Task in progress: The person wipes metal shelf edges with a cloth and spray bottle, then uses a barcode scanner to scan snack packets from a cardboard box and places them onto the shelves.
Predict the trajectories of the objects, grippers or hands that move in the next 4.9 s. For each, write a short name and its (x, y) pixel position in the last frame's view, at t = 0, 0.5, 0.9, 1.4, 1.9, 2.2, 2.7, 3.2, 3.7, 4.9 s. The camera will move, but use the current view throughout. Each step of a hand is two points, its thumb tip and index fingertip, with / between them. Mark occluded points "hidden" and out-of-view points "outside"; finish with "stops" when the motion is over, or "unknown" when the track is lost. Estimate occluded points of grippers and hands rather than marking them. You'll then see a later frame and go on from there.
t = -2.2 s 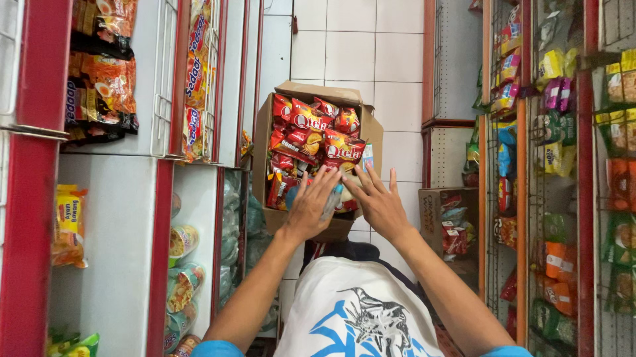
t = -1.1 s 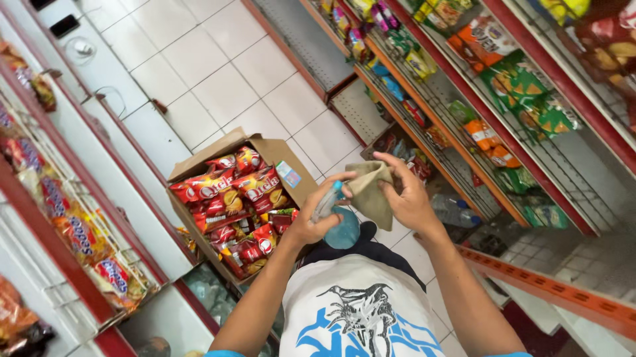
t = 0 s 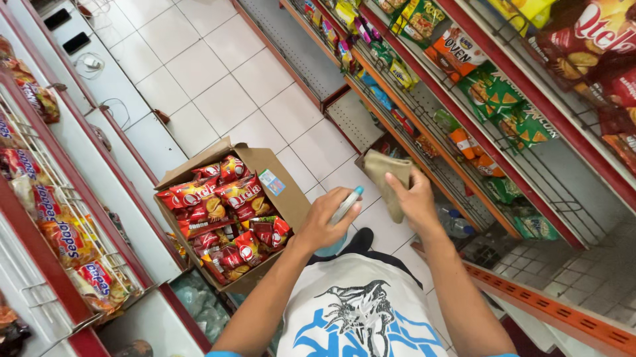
blue spray bottle: (335, 226) (344, 226) (356, 220) (544, 217) outside outside hidden outside outside outside
khaki cleaning cloth: (389, 179) (385, 185) (398, 187) (585, 180) outside hidden hidden outside hidden hidden
left hand: (357, 208)/(357, 199) (372, 202)/(362, 201) (383, 199)/(374, 198) (587, 191)/(607, 153) unknown
right hand: (387, 176)/(391, 166) (392, 186)/(392, 166) (406, 189)/(408, 169) (548, 201)/(593, 167) outside unknown

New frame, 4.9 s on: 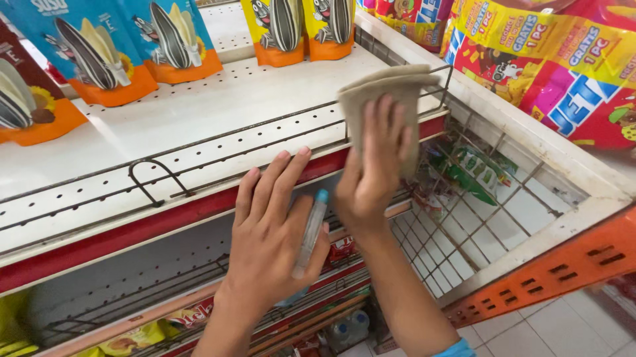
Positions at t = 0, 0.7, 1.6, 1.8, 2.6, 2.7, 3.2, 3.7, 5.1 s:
blue spray bottle: (303, 253) (154, 309) (106, 348) outside outside outside outside outside outside
khaki cleaning cloth: (385, 114) (211, 176) (186, 175) (101, 221) outside (17, 252) outside outside outside
left hand: (320, 228)/(308, 204) (160, 275)/(148, 257) (118, 315)/(104, 298) (56, 342)/(41, 318) outside outside outside outside outside
right hand: (355, 148)/(365, 111) (219, 206)/(178, 190) (177, 213)/(152, 172) (113, 271)/(45, 267) outside (21, 315)/outside outside outside outside

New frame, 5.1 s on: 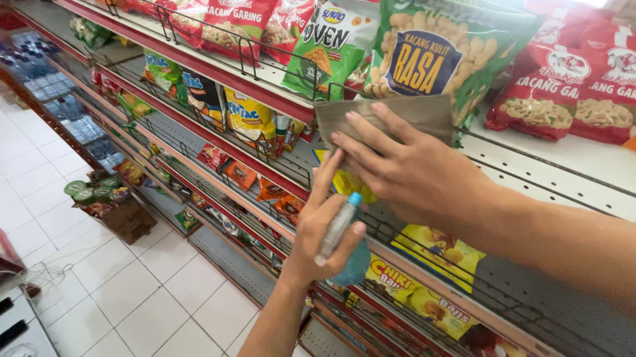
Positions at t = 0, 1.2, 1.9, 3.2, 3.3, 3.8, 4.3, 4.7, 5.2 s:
blue spray bottle: (344, 246) (345, 237) (535, 355) hidden hidden outside outside outside outside
khaki cleaning cloth: (386, 127) (390, 123) (595, 197) hidden hidden hidden outside outside outside
left hand: (362, 223)/(358, 201) (365, 215)/(358, 191) (574, 339)/(544, 294) unknown
right hand: (383, 187)/(352, 147) (379, 169)/(350, 139) (588, 276)/(540, 221) unknown

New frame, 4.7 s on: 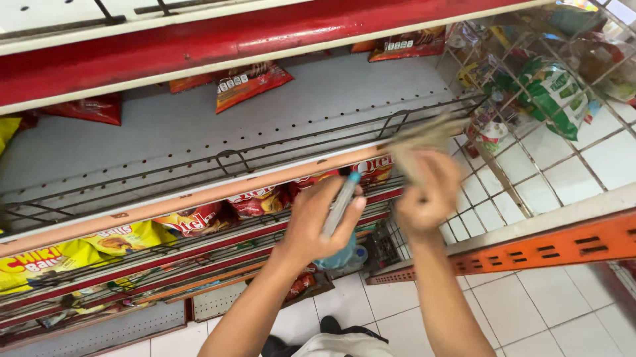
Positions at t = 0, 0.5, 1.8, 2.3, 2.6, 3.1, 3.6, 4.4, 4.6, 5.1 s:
blue spray bottle: (338, 226) (320, 220) (323, 219) (269, 242) (194, 253) (165, 259) (127, 288) (85, 306) (93, 310) (7, 340)
khaki cleaning cloth: (422, 147) (416, 149) (469, 122) (369, 140) (295, 160) (236, 182) (231, 181) (137, 208) (177, 186) outside
left hand: (361, 201)/(354, 193) (341, 207)/(330, 185) (336, 201)/(325, 183) (280, 225)/(273, 205) (201, 232)/(189, 216) (176, 239)/(168, 228) (133, 265)/(132, 246) (86, 288)/(84, 264) (94, 289)/(91, 269) outside
right hand: (416, 179)/(415, 155) (405, 172)/(400, 155) (438, 142)/(471, 118) (329, 167)/(350, 139) (287, 181)/(271, 156) (234, 201)/(208, 183) (211, 206)/(202, 181) (144, 231)/(105, 225) (172, 219)/(131, 208) (28, 266)/outside

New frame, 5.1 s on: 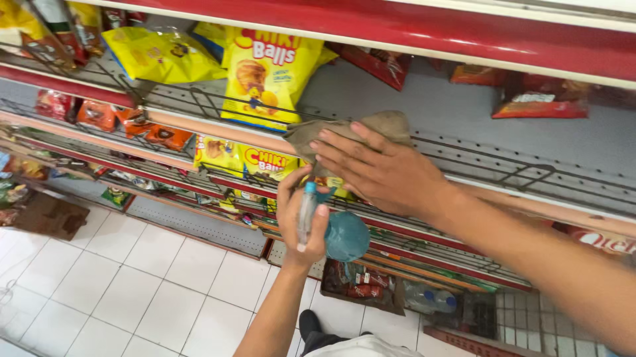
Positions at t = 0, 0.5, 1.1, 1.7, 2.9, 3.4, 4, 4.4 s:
blue spray bottle: (331, 228) (306, 235) (227, 209) (147, 184) (167, 189) (289, 221) (499, 281) (519, 312)
khaki cleaning cloth: (350, 141) (341, 142) (258, 131) (148, 108) (188, 119) (336, 153) (626, 226) outside
left hand: (324, 207)/(323, 190) (314, 214)/(313, 197) (226, 188)/(225, 174) (128, 160)/(131, 149) (157, 171)/(157, 155) (287, 204)/(291, 184) (518, 271)/(515, 251) (562, 300)/(550, 291)
right hand: (352, 178)/(319, 147) (354, 187)/(301, 156) (266, 166)/(220, 140) (153, 145)/(123, 117) (188, 155)/(152, 122) (334, 185)/(293, 154) (594, 244)/(574, 213) outside

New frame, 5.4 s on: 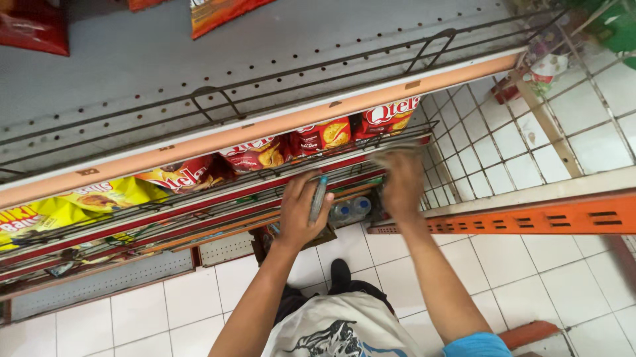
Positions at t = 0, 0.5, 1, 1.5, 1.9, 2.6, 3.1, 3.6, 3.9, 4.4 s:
blue spray bottle: (316, 205) (326, 205) (328, 203) (329, 203) (327, 203) (284, 227) (248, 241) (194, 260) (172, 276) (82, 294)
khaki cleaning cloth: (396, 154) (377, 165) (375, 154) (377, 154) (416, 140) (308, 174) (318, 170) (219, 202) (211, 204) (129, 226)
left hand: (331, 194)/(321, 181) (340, 194)/(329, 179) (340, 192)/(330, 181) (341, 191)/(330, 178) (338, 189)/(327, 178) (292, 212)/(283, 199) (255, 227)/(247, 204) (179, 240)/(182, 225) (171, 256)/(173, 242) (75, 273)/(71, 264)
right hand: (390, 168)/(380, 157) (393, 174)/(389, 163) (364, 171)/(363, 151) (363, 171)/(367, 148) (393, 159)/(410, 140) (300, 193)/(294, 174) (317, 191)/(293, 183) (218, 222)/(190, 213) (219, 222)/(189, 211) (137, 243)/(102, 236)

